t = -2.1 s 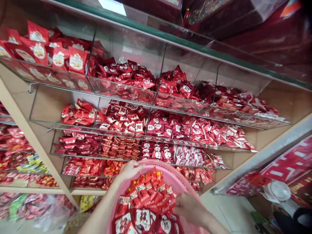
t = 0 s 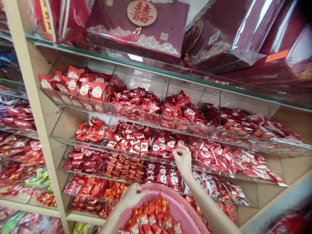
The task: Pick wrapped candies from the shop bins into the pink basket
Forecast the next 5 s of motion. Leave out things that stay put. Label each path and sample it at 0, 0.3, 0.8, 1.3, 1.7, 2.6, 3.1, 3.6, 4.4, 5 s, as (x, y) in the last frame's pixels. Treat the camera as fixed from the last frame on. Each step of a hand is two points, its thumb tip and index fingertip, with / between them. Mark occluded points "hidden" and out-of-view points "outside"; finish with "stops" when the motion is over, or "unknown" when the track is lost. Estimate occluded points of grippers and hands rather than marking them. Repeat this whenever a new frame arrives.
pink plastic basket: (157, 220) (157, 218) outside outside outside outside outside outside (157, 230) (158, 230)
dark red candy packet with white heart: (179, 150) (176, 150) (150, 199) (150, 201) (149, 200) (150, 200) outside outside hidden hidden
right hand: (174, 150)/(173, 153) (181, 158)/(180, 160) (158, 200)/(159, 203) (157, 200)/(159, 206) (151, 197)/(152, 196) (148, 197)/(151, 201) outside outside (160, 131)/(163, 135) (173, 140)/(173, 142)

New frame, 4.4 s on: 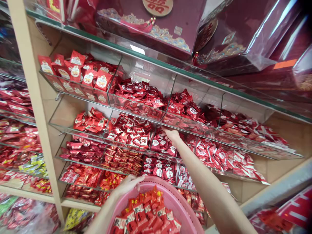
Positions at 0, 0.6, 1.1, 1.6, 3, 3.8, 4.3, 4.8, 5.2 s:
pink plastic basket: (152, 216) (153, 216) (150, 227) outside outside outside (153, 230) (151, 219) (152, 230)
dark red candy packet with white heart: hidden (172, 142) (160, 167) (146, 186) (147, 192) hidden hidden hidden hidden
left hand: (143, 177)/(139, 191) (143, 177)/(139, 191) (142, 176)/(141, 189) (143, 180)/(140, 185) (145, 185)/(144, 188) (145, 179)/(143, 188) stops
right hand: (161, 127)/(163, 131) (173, 136)/(173, 138) (168, 178)/(166, 171) (154, 194)/(151, 186) (153, 191)/(152, 192) unknown

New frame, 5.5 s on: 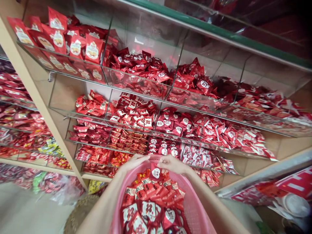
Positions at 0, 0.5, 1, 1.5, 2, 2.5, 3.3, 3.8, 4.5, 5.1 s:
pink plastic basket: (158, 197) (157, 198) (161, 214) (160, 210) (159, 200) (158, 196) (157, 197) (159, 200) (158, 206) (158, 198)
dark red candy packet with white heart: (156, 172) (150, 168) (178, 195) outside hidden hidden hidden hidden hidden hidden
dark red candy packet with white heart: hidden hidden hidden hidden hidden (167, 125) (153, 163) (151, 163) (152, 164) (153, 162)
right hand: (157, 165)/(160, 168) (148, 166)/(150, 164) (177, 198)/(181, 192) outside/(180, 233) (170, 144)/(171, 148) (161, 129)/(166, 135) (157, 164)/(156, 169) (148, 172)/(149, 177) (158, 164)/(156, 167) (159, 166)/(158, 169)

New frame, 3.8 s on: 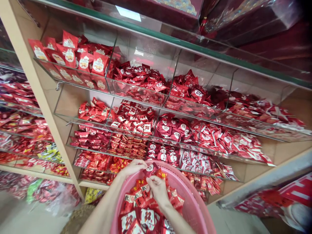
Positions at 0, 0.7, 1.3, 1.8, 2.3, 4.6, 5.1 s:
pink plastic basket: (158, 207) (157, 213) (157, 204) (156, 202) (156, 208) (153, 179) (154, 181)
left hand: (146, 167)/(148, 169) (148, 172)/(147, 173) (148, 171)/(145, 173) (148, 172)/(142, 174) (147, 172)/(142, 174) (145, 164)/(143, 171) (145, 164)/(142, 170)
right hand: (147, 177)/(148, 183) (157, 170)/(155, 173) (158, 171)/(157, 175) stops

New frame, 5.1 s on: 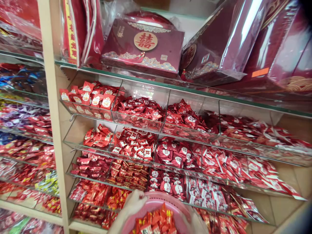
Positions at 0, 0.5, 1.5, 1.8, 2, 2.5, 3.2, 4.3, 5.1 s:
pink plastic basket: (158, 222) (159, 225) (158, 221) (158, 221) (161, 218) (157, 208) (157, 211) outside (154, 227)
right hand: (183, 213)/(184, 205) (183, 215)/(184, 206) (184, 217)/(184, 205) (179, 191)/(178, 194) (170, 152)/(166, 150) (162, 141)/(162, 138) (165, 139)/(162, 137) (152, 206)/(154, 212) (147, 205)/(150, 208)

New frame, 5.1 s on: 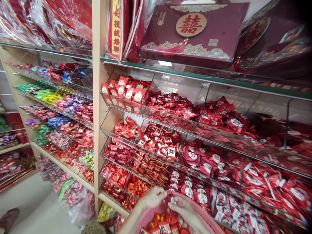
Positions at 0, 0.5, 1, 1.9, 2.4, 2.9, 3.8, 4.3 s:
pink plastic basket: (173, 224) (179, 233) outside outside outside outside outside outside
dark red candy packet with white heart: (172, 200) (173, 198) (171, 194) (172, 196) (176, 201) (173, 199) (175, 200) (179, 200)
left hand: (167, 192)/(164, 201) (169, 192)/(164, 199) (168, 191)/(164, 198) (168, 194)/(165, 200) (169, 189)/(171, 198) (170, 198)/(168, 203) (170, 197)/(167, 202) (172, 196)/(170, 201)
right hand: (168, 201)/(170, 204) (170, 202)/(172, 203) (173, 196)/(171, 197) (169, 200)/(167, 191) (177, 202)/(172, 196) (173, 199)/(170, 193) (180, 205)/(183, 213) (181, 197)/(183, 200)

